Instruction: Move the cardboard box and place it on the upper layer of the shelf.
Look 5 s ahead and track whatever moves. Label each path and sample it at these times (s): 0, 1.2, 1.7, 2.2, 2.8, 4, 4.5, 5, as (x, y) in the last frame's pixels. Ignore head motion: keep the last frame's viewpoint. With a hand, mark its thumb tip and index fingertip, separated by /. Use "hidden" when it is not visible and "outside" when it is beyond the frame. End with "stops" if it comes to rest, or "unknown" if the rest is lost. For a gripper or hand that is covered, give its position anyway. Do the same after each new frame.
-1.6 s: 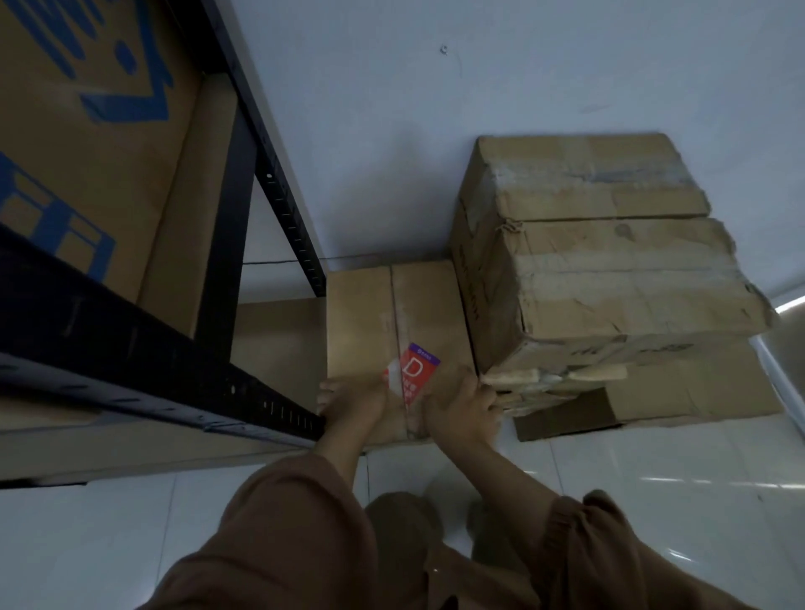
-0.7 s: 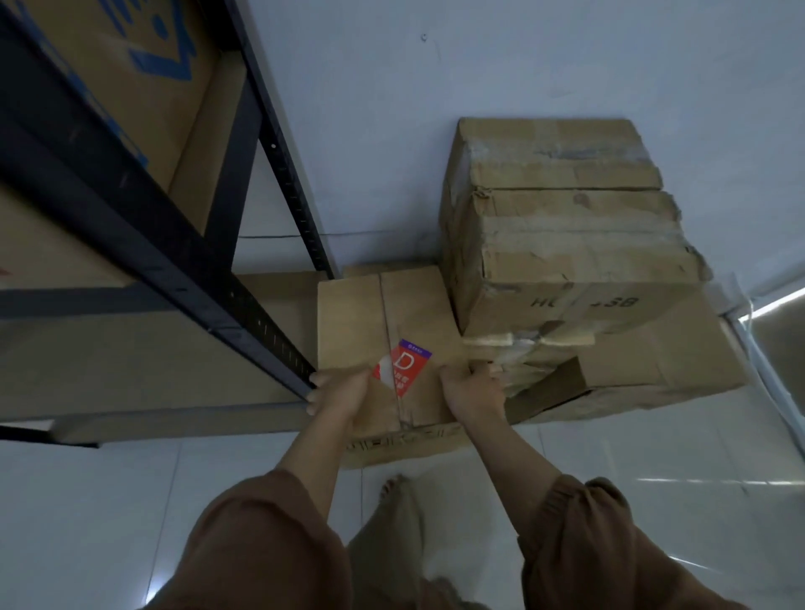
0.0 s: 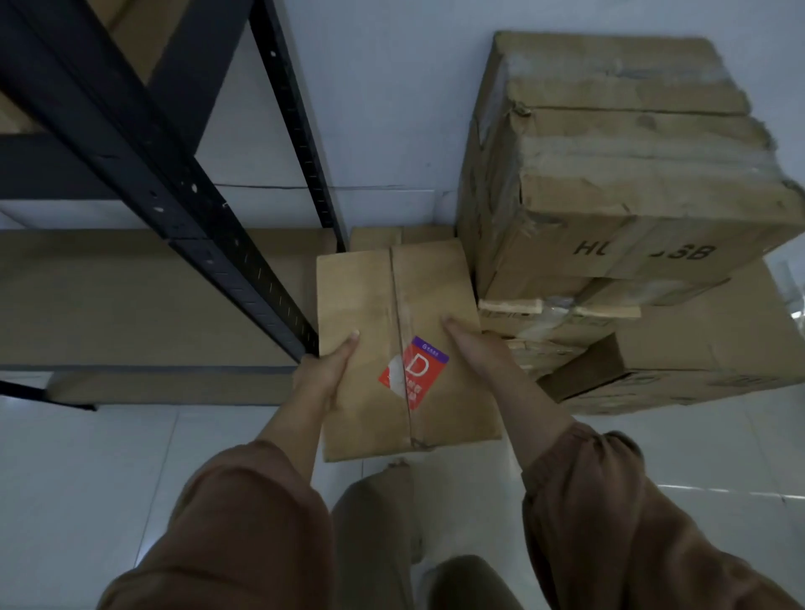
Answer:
cardboard box with red D sticker: (405, 348) (411, 508) outside hidden hidden hidden hidden hidden
left hand: (357, 323)/(322, 358) (307, 510)/(273, 449) unknown
right hand: (444, 311)/(469, 337) (471, 469)/(515, 446) unknown

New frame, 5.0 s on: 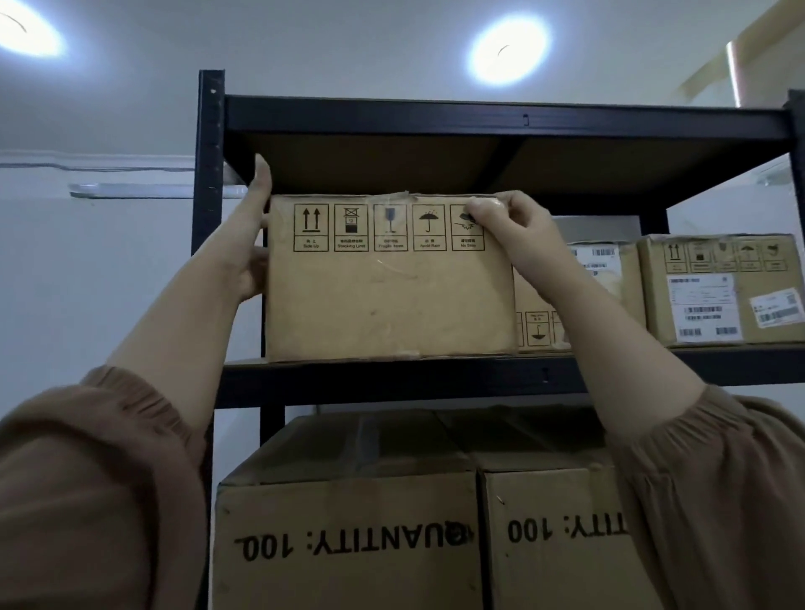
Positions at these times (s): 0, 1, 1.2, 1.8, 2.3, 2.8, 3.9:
cardboard box with red D sticker: (392, 279) (393, 299) (393, 300) (376, 295) stops
left hand: (273, 159)/(310, 216) (349, 295)/(329, 283) (350, 295)/(325, 280) (459, 345)/(414, 307) outside/(785, 551) outside outside
right hand: (471, 199)/(473, 211) (452, 282)/(468, 235) (443, 288)/(466, 241) (502, 339)/(534, 304) outside outside outside

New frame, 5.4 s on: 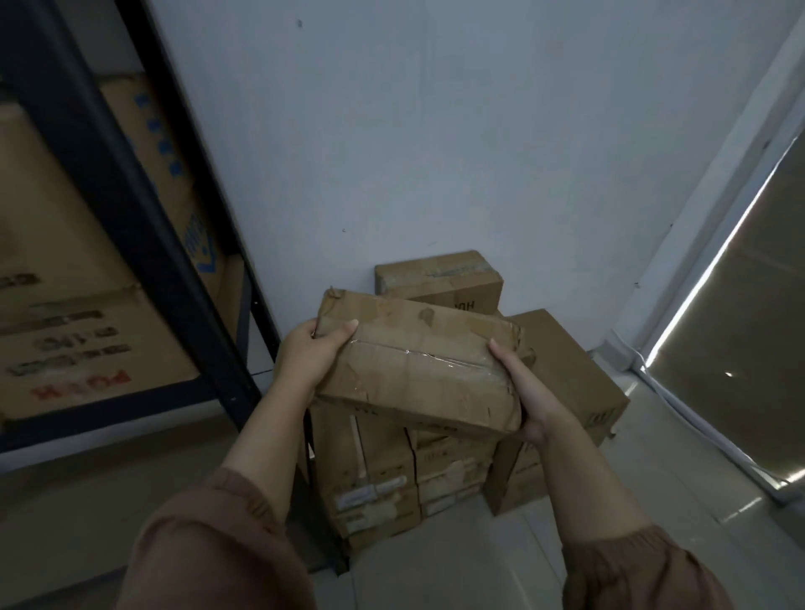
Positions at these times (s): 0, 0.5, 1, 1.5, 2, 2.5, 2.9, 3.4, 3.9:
worn, crumpled narrow cardboard box: (419, 362) (405, 406) (372, 497) (115, 589) hidden hidden hidden hidden hidden
left hand: (356, 316)/(343, 319) (326, 377)/(274, 370) (289, 488)/(230, 473) outside unknown
right hand: (485, 340)/(468, 354) (497, 404)/(471, 406) (530, 484)/(486, 468) (91, 600)/outside unknown

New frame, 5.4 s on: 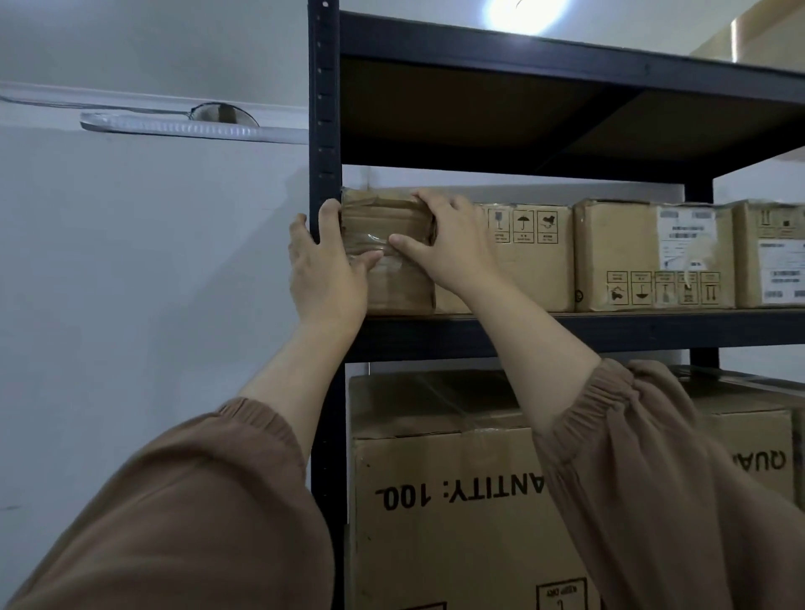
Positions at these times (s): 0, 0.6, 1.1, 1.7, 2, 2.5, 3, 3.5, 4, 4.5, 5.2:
cardboard box with red D sticker: (509, 258) (509, 258) (488, 266) (493, 262) (492, 263) (497, 247) (502, 255) (522, 252) stops
left hand: (373, 248)/(335, 207) (368, 257)/(329, 198) (411, 286)/(395, 227) (415, 282)/(396, 224) (414, 282)/(393, 227) (410, 280)/(387, 221) (413, 277)/(387, 225) (486, 307)/(454, 282) outside/(770, 426) outside outside
right hand: (393, 232)/(419, 187) (394, 249)/(406, 204) (414, 225)/(446, 195) (452, 200)/(453, 193) (450, 195)/(451, 193) (458, 172)/(454, 171) (467, 203)/(463, 181) (536, 301)/(536, 278) outside outside outside

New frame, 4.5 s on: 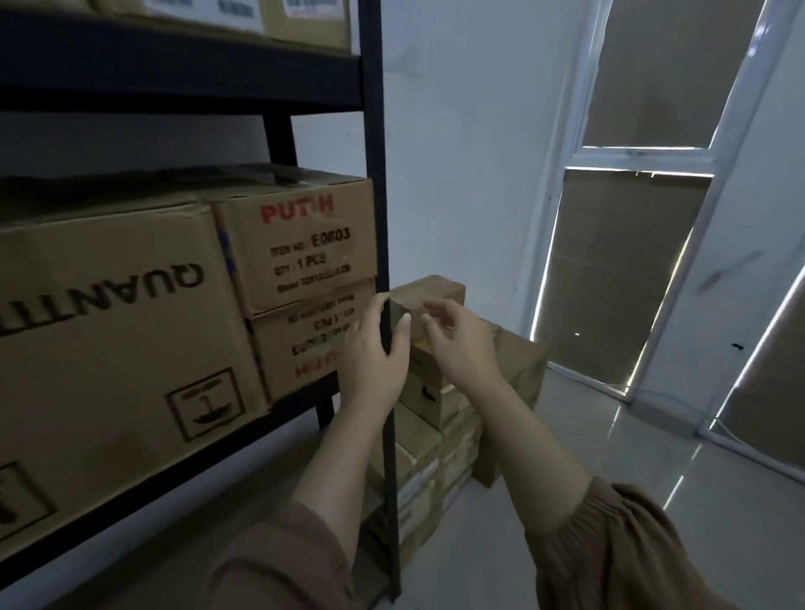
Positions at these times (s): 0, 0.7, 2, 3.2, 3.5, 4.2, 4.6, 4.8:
narrow cardboard box with clear tape: (425, 299) (425, 299) (430, 291) (508, 273) (557, 268) (427, 317) (129, 149) outside
left hand: (404, 314)/(388, 290) (453, 288)/(441, 284) (417, 282)/(396, 295) (526, 255)/(467, 275) (578, 232)/(501, 246) (471, 220)/(347, 237) outside unknown
right hand: (423, 313)/(424, 301) (476, 286)/(476, 284) (468, 269)/(466, 278) (576, 276)/(533, 293) (656, 269)/(583, 283) (512, 283)/(484, 307) (317, 84)/(251, 105) outside

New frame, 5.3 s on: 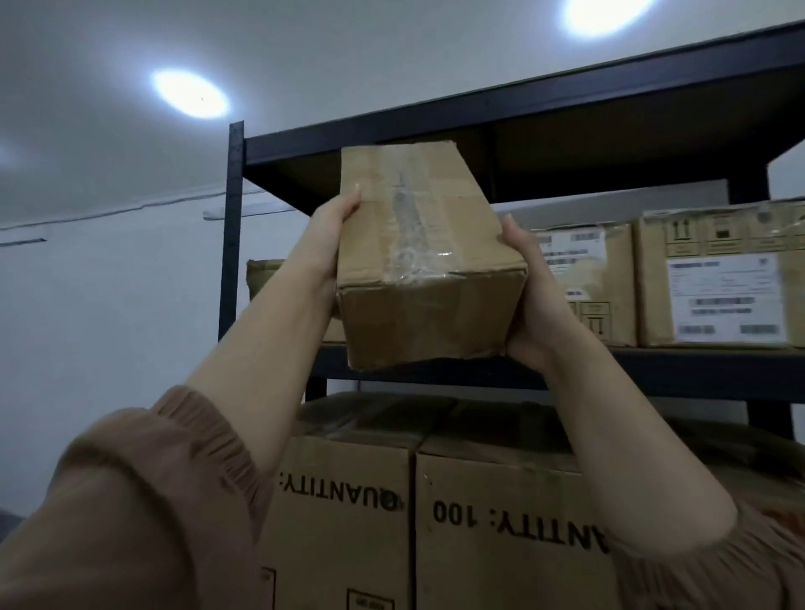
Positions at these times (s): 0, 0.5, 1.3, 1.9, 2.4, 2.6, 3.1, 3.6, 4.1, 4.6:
narrow cardboard box with clear tape: (424, 258) (356, 220) (270, 197) (285, 212) (287, 217) (282, 220) (287, 221) (284, 223) (286, 221) (277, 223)
left hand: (367, 198)/(388, 214) (272, 160)/(331, 186) (233, 180)/(231, 177) (265, 218)/(252, 190) (260, 228)/(243, 221) (255, 231)/(259, 229) (264, 229)/(267, 226) (260, 225)/(268, 232) (258, 217)/(240, 215) (260, 227)/(222, 204)
right hand: (503, 221)/(457, 239) (386, 137)/(378, 185) (269, 168)/(307, 190) (283, 222)/(310, 170) (282, 237)/(309, 174) (275, 240)/(303, 182) (276, 239)/(307, 184) (272, 241)/(304, 186) (278, 236)/(304, 182) (296, 199)/(317, 185)

